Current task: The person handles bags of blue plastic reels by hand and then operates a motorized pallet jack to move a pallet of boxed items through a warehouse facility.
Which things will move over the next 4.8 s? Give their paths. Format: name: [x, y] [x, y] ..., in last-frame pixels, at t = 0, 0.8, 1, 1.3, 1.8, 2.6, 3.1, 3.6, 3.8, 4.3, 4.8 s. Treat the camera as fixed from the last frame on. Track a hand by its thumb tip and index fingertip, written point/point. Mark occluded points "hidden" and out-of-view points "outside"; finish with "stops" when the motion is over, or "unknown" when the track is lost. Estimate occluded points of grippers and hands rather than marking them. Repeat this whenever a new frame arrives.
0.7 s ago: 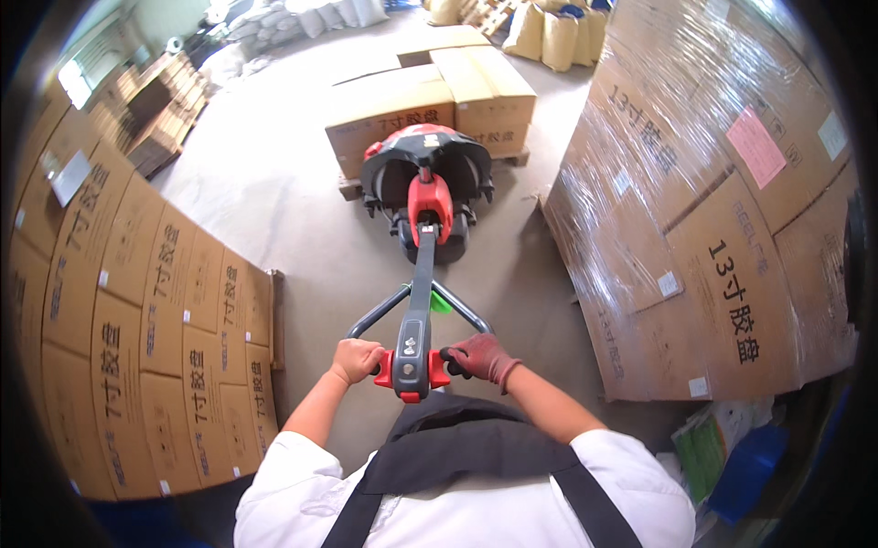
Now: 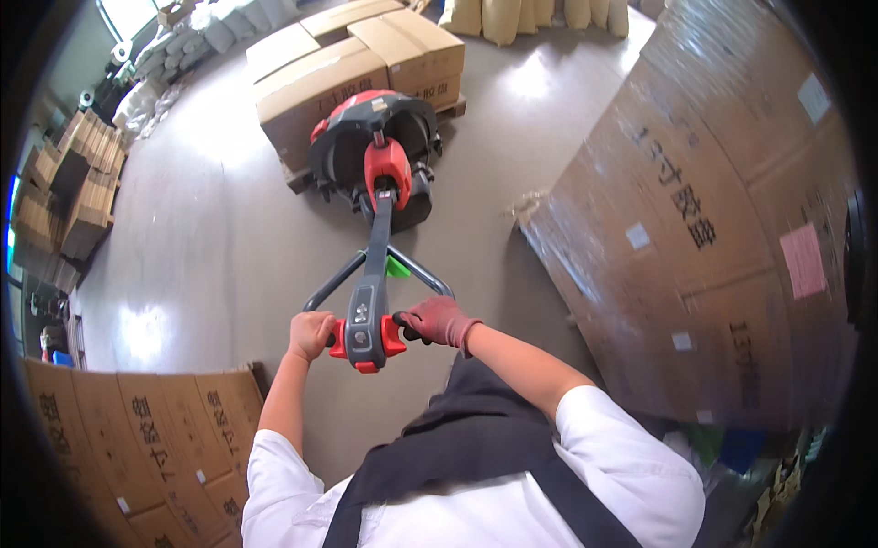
red and black electric pallet jack: [383, 158] [406, 58] [420, 39] [458, 4] outside [477, 10] [501, 24] [543, 11] [561, 10] [596, 12] [613, 15]
wooden pallet of cardboard boxes: [357, 75] outside outside outside outside outside outside outside outside outside outside
left hand: [335, 318]/[328, 331] [491, 111]/[485, 135] [525, 74]/[520, 89] [480, 12]/[485, 28] [508, 19]/[504, 30] [581, 86]/[573, 82] [623, 91]/[619, 85] [619, 73]/[615, 68] [626, 69]/[623, 68] [627, 43]/[626, 46] [643, 48]/[643, 53]
right hand: [401, 319]/[410, 332] [518, 74]/[513, 83] [529, 36]/[520, 44] outside [497, 3]/[492, 14] [536, 34]/[528, 38] [529, 42]/[524, 46] [573, 36]/[568, 38] [592, 33]/[587, 36] [613, 28]/[608, 30] [632, 31]/[626, 33]

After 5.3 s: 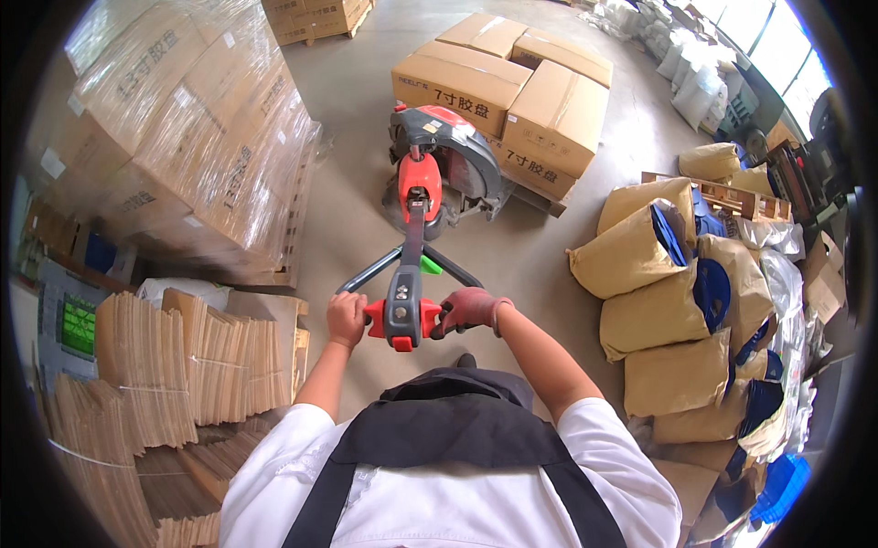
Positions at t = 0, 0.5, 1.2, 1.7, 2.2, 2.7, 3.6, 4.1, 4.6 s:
red and black electric pallet jack: [421, 175] [431, 253] [432, 377] [406, 479] outside outside outside outside outside
wooden pallet of cardboard boxes: [508, 101] [514, 157] [525, 298] [475, 442] [520, 538] outside outside hidden hidden
left hand: [364, 297]/[360, 308] [359, 382]/[357, 390] [357, 464]/[357, 467] [372, 540]/[370, 541] outside outside outside outside outside
right hand: [441, 335]/[446, 326] [439, 429]/[446, 417] [436, 506]/[440, 492] outside/[445, 547] outside outside outside outside outside

